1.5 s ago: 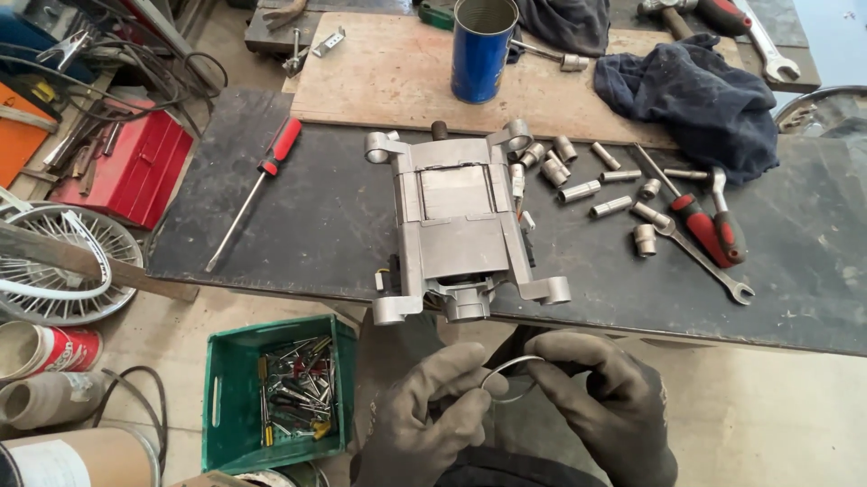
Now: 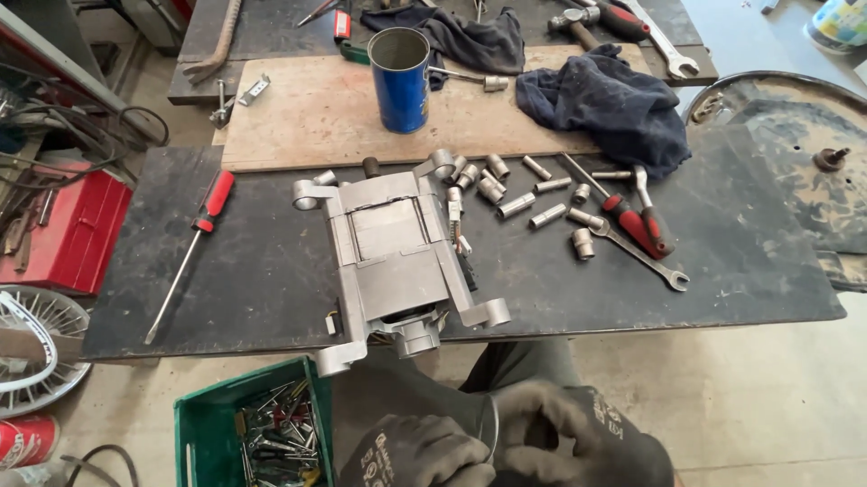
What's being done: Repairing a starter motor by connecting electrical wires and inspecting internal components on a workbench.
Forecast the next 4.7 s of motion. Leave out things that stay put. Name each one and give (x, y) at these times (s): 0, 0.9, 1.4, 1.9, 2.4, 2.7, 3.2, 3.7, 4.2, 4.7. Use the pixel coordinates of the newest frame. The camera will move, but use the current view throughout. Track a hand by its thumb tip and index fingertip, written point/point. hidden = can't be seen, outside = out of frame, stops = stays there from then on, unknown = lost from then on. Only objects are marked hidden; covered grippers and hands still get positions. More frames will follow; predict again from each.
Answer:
thin metal ring: (490, 427) (528, 148) (528, 148) (526, 134) hidden hidden hidden hidden hidden hidden
silver electric motor: (394, 257) (394, 257) (394, 257) (396, 234) (398, 228) (397, 222) stops
long steel socket: (536, 168) (536, 168) (531, 162) (543, 122) (562, 168) (497, 267) (454, 259) hidden hidden hidden
left hand: (485, 463)/(483, 460) (400, 438)/(417, 417) (366, 378)/(359, 354) (266, 251)/(363, 306) (283, 178)/(367, 235) (280, 177)/(361, 234) (280, 175)/(361, 231) (282, 173)/(361, 226) (283, 175)/(362, 227) (283, 195)/(361, 250)
right hand: (502, 459)/(489, 436) (579, 189)/(597, 148) (536, 171)/(550, 167) (539, 136)/(567, 138) (574, 168)/(580, 153) (496, 279)/(512, 253) (450, 273)/(469, 255) (456, 281)/(451, 261) (441, 273)/(441, 257) (461, 266)/(444, 271)

